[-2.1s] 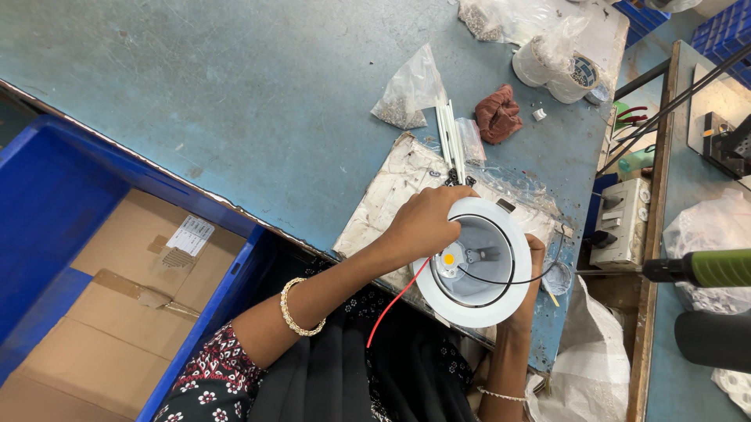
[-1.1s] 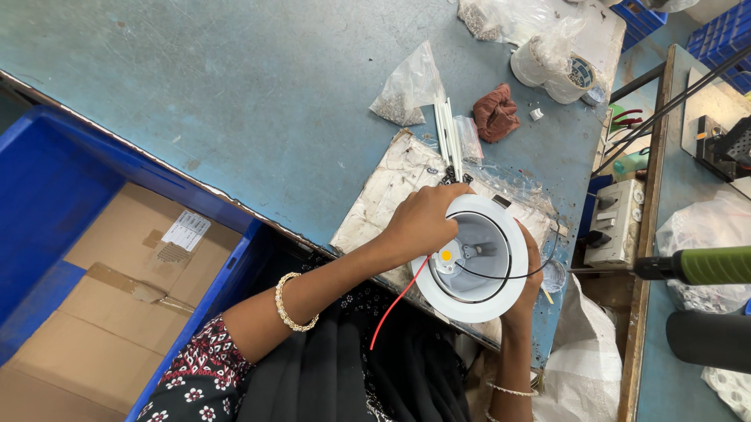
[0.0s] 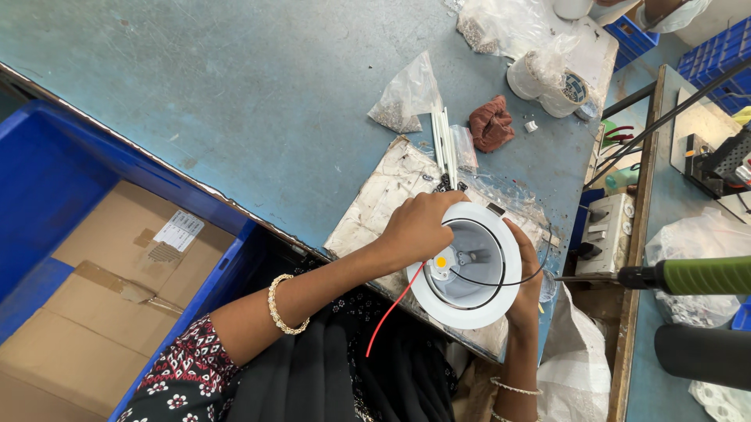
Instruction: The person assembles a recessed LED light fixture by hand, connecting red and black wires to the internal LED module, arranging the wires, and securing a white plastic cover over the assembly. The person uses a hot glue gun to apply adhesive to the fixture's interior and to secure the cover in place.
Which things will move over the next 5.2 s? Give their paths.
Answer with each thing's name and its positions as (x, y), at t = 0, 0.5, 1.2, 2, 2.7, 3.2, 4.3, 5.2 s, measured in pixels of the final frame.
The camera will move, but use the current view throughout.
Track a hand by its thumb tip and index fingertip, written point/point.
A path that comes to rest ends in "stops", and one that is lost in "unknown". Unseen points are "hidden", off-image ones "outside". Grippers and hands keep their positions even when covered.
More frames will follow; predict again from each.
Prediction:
white round LED light fixture with red and black wires: (465, 265) (465, 265) (470, 269) (471, 270) (469, 269) (467, 268) (454, 255) (454, 250)
left hand: (444, 230)/(467, 210) (443, 230)/(466, 211) (449, 234)/(469, 216) (450, 235)/(470, 215) (448, 235)/(466, 216) (449, 254)/(449, 213) (420, 186)/(443, 213) (436, 218)/(445, 217)
right hand: (486, 261)/(507, 223) (492, 259)/(499, 233) (491, 280)/(498, 249) (482, 290)/(525, 254) (494, 279)/(501, 253) (541, 278)/(515, 253) (463, 246)/(465, 247) (453, 235)/(457, 238)

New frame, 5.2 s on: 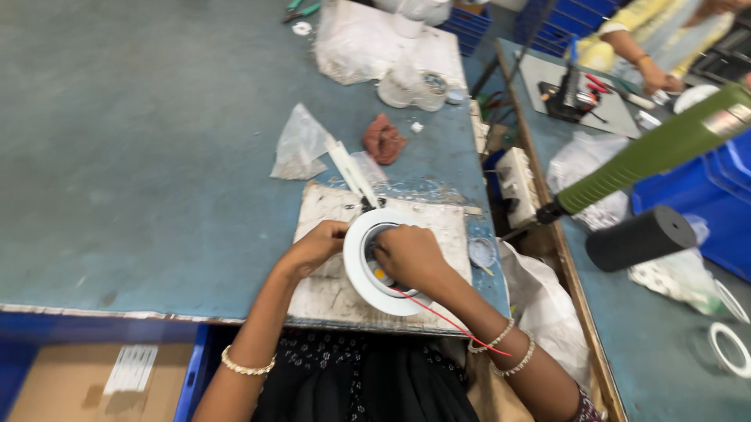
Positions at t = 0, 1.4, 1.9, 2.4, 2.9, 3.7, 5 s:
left hand: (361, 243)/(368, 238) (365, 241)/(374, 236) (364, 240)/(372, 236) (363, 242)/(369, 240) (354, 202)/(365, 192) (413, 221)/(411, 209) (387, 280)/(372, 223)
right hand: (376, 252)/(381, 252) (384, 253)/(386, 247) (380, 252)/(384, 246) (386, 246)/(385, 242) (383, 216)/(384, 211) (434, 230)/(433, 227) (449, 250)/(445, 245)

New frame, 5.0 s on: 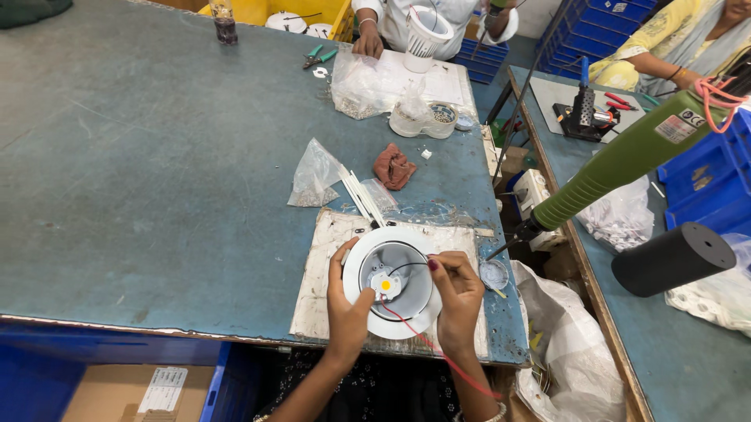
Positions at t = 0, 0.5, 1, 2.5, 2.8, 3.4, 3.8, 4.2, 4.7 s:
left hand: (372, 293)/(358, 240) (370, 283)/(342, 244) (366, 285)/(343, 248) (322, 249)/(341, 237) (345, 242)/(361, 238) (359, 255)/(367, 244) stops
right hand: (432, 265)/(430, 260) (426, 276)/(422, 266) (400, 270)/(403, 260) (382, 259)/(384, 257) (378, 265)/(379, 263) (380, 263)/(381, 263) (377, 260)/(379, 258) (375, 263)/(376, 264) (369, 260)/(373, 258)

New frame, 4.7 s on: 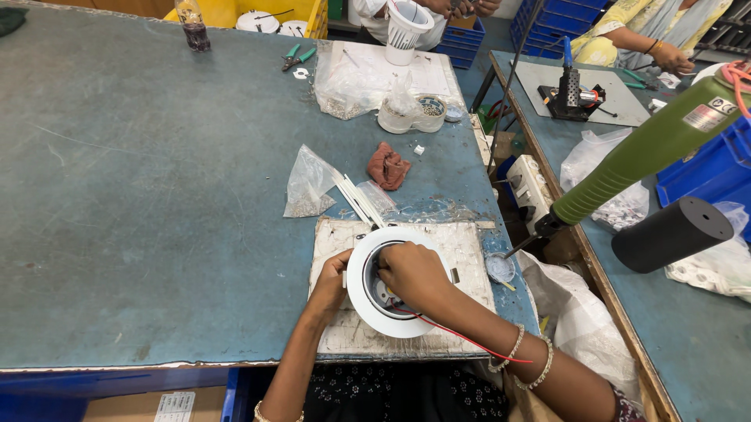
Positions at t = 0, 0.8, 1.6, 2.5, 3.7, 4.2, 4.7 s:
right hand: (382, 274)/(385, 273) (384, 274)/(389, 272) (384, 274)/(386, 278) (380, 268)/(382, 272) (387, 268)/(392, 272) (391, 271)/(395, 271) (407, 295)/(399, 277)

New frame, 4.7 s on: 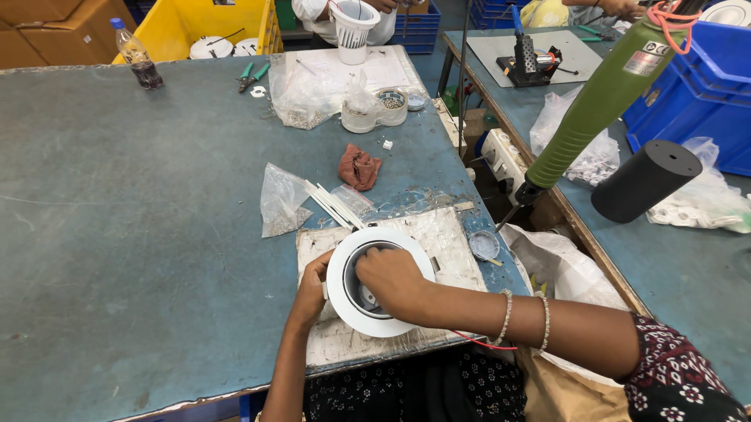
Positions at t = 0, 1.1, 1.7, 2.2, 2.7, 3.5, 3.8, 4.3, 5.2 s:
white round LED light fixture with red and black wires: (380, 282) (430, 282) (414, 282) (403, 286) (412, 282) (394, 278) (391, 280) stops
left hand: (349, 272)/(354, 254) (366, 248)/(359, 231) (364, 261)/(353, 241) (365, 264)/(362, 253) (367, 261)/(362, 257) (338, 266)/(350, 266) (347, 277)/(351, 268) (346, 276)/(350, 264) (346, 263)/(354, 259)
right hand: (385, 293)/(374, 277) (420, 272)/(418, 266) (426, 273)/(430, 267) (407, 280)/(405, 277) (397, 276)/(401, 274) (392, 274)/(392, 272) (386, 275)/(386, 273) (374, 276)/(375, 276) (372, 270)/(371, 273)

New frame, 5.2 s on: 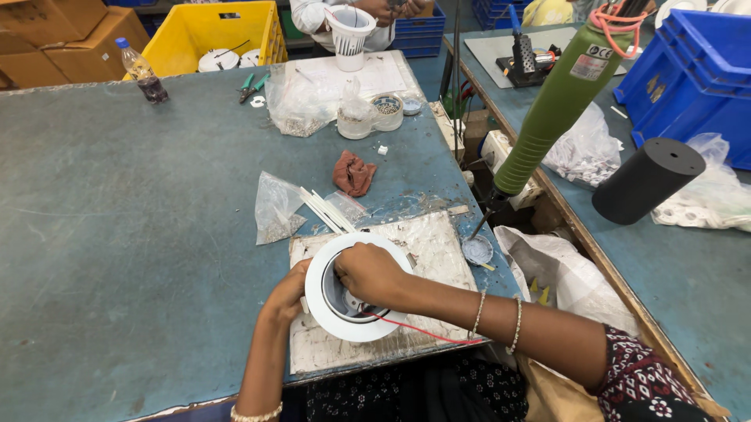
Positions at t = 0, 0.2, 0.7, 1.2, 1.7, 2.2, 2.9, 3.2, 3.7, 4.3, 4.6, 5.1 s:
white round LED light fixture with red and black wires: (358, 287) (360, 289) (359, 289) (372, 289) (402, 278) (380, 286) (356, 293) stops
left hand: (329, 271)/(338, 266) (328, 274)/(337, 262) (327, 281)/(335, 263) (323, 274)/(332, 262) (367, 251)/(371, 245) (327, 265)/(333, 260) (264, 217)/(265, 213) (281, 257)/(274, 250) (315, 286)/(320, 275) (323, 283)/(325, 271) stops
right hand: (347, 277)/(346, 281) (348, 279)/(349, 282) (348, 278)/(348, 280) (355, 283)/(351, 279) (358, 284)/(354, 279) (360, 281)/(358, 277) (400, 321)/(372, 321) (387, 331)/(375, 322) (355, 285)/(363, 289) (340, 277)/(348, 281) (338, 278)/(344, 283) (341, 285)/(347, 284)

